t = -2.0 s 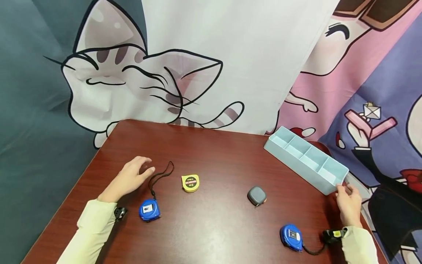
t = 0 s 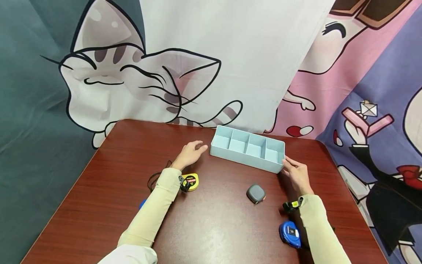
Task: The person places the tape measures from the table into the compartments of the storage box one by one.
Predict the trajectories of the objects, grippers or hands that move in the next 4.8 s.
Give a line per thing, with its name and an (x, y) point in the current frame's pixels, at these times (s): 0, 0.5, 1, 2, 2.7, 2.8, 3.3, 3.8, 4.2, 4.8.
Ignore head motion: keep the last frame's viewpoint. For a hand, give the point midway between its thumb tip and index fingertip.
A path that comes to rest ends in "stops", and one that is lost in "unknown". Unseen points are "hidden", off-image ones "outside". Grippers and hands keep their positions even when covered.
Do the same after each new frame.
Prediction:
light blue four-compartment storage box: (247, 149) (228, 147) (220, 148) stops
left hand: (205, 144) (194, 145) (184, 150) (185, 148) stops
right hand: (284, 158) (264, 153) (256, 152) (266, 166) (272, 204) (273, 211) (280, 232) (284, 234) stops

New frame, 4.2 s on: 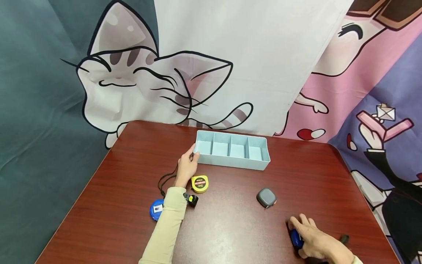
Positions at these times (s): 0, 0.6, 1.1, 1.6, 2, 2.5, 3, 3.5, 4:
blue tape measure with strap: (299, 238) (299, 238) (294, 230) (294, 224) (295, 220) (297, 215) (301, 210) (300, 207) (302, 199)
right hand: (296, 240) (298, 238) (294, 233) (292, 227) (294, 222) (293, 218) (295, 213) (293, 211) (295, 203)

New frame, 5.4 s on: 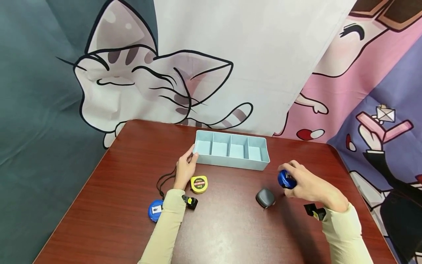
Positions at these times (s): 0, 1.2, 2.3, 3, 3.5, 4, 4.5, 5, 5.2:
blue tape measure with strap: (288, 180) (273, 163) (268, 144) (261, 137) (257, 141) (253, 147) (254, 150) (252, 152) (252, 153)
right hand: (281, 182) (266, 166) (262, 147) (255, 139) (252, 142) (249, 148) (251, 151) (253, 156) (255, 156)

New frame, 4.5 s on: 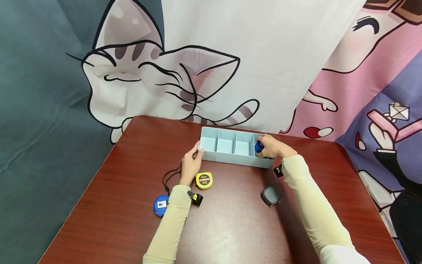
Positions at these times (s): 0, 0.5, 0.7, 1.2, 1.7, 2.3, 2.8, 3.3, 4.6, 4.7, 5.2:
right hand: (257, 148) (259, 153) (261, 154) (261, 154) (255, 152) (262, 158) (270, 167) (266, 187) (266, 201) stops

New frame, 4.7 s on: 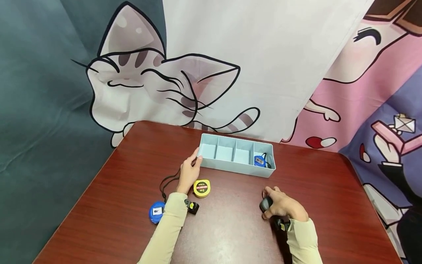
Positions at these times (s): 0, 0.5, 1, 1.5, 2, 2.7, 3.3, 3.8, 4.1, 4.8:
gray tape measure: (267, 204) (267, 205) (267, 205) (266, 203) (263, 194) (259, 181) (252, 168) (248, 160) (247, 156) (242, 152)
right hand: (265, 210) (265, 210) (265, 208) (263, 209) (261, 199) (254, 186) (249, 172) (244, 163) (243, 158) (241, 154)

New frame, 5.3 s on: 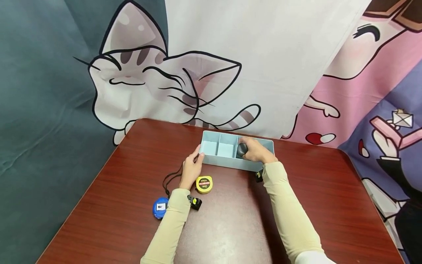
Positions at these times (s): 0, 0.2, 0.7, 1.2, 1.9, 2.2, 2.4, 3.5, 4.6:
right hand: (241, 151) (241, 152) (241, 151) (241, 152) (241, 152) (241, 151) (240, 152) (212, 175) (201, 190)

